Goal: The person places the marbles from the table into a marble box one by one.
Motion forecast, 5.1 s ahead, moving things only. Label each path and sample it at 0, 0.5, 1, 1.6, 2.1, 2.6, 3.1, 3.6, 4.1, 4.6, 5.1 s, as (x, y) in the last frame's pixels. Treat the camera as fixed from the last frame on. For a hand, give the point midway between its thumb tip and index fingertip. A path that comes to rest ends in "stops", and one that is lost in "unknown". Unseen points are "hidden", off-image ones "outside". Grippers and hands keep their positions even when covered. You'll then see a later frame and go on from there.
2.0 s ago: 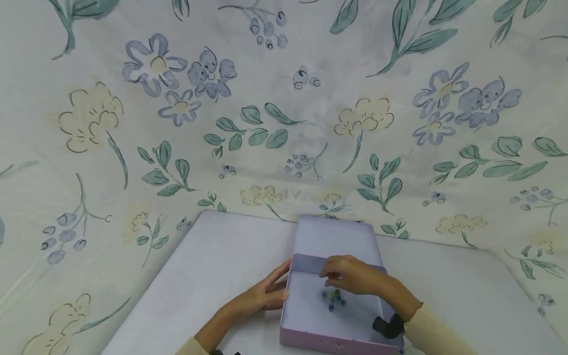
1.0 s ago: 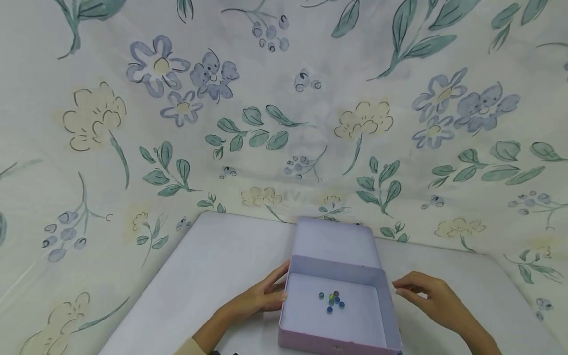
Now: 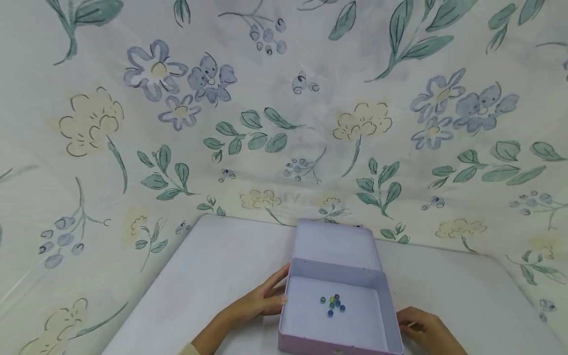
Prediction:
blue glass marble: hidden hidden hidden hidden (397, 309) (393, 294) (379, 280) (360, 269) (341, 271) (326, 277) (321, 285)
right hand: (379, 322) (376, 321) (374, 322) (377, 316) (382, 307) (378, 292) (363, 280) (344, 270) (325, 270) (313, 277) (306, 285)

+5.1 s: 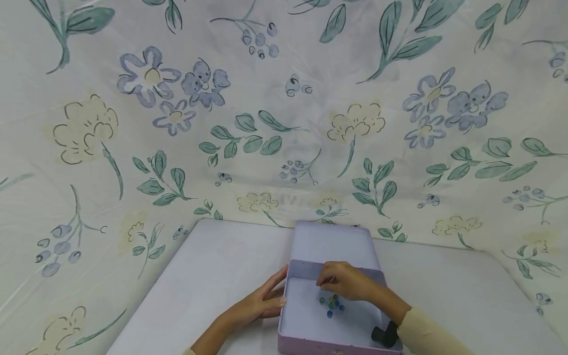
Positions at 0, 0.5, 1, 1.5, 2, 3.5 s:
blue glass marble: (319, 286) (321, 288) (323, 293) (324, 296) (325, 299) (329, 304)
right hand: (305, 286) (306, 288) (308, 291) (309, 294) (310, 298) (336, 267)

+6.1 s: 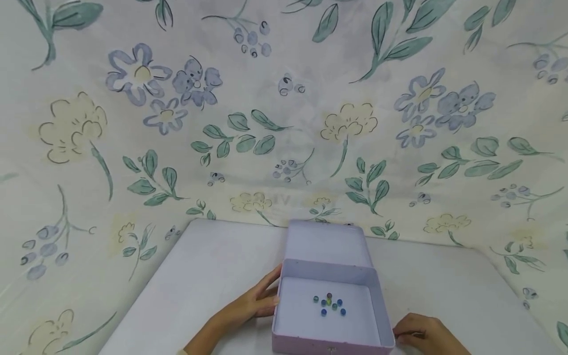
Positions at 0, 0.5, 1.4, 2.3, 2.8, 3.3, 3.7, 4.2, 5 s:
dark blue glass marble: hidden (399, 307) (372, 288) (334, 276) (325, 279) (316, 287) (316, 290) (318, 294) (320, 298)
right hand: (380, 335) (381, 306) (356, 287) (319, 276) (309, 280) (302, 287) (302, 290) (304, 293) (305, 298)

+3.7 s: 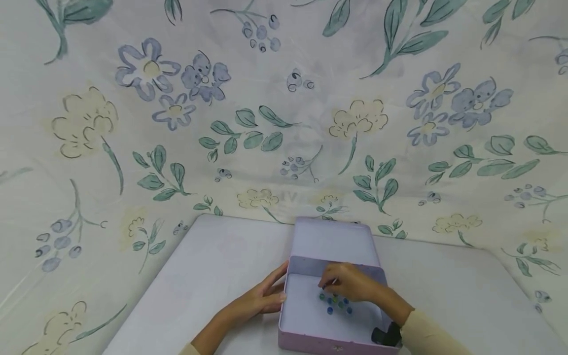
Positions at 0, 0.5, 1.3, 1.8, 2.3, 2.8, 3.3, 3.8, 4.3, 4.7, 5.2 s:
dark blue glass marble: (322, 288) (324, 291) (326, 296) (327, 295) (334, 297) stops
right hand: (308, 287) (310, 290) (311, 295) (311, 295) (308, 287) (321, 278) (354, 276) (378, 285) (376, 297) (372, 306) (371, 313)

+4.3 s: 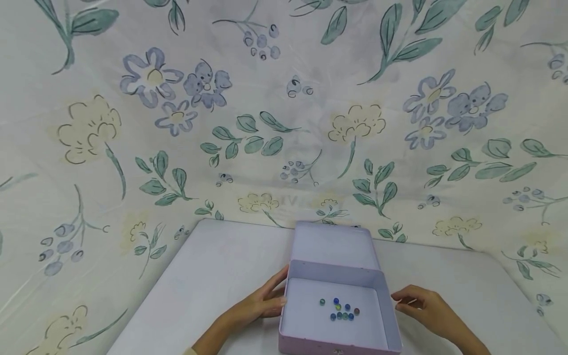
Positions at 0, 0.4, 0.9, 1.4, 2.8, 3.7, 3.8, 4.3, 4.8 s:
small glass marble: hidden hidden hidden hidden (399, 295) (361, 277) (357, 276) (333, 282) (322, 295)
right hand: (377, 300) (374, 310) (372, 317) (376, 329) (382, 292) (344, 275) (340, 274) (317, 281) (308, 294)

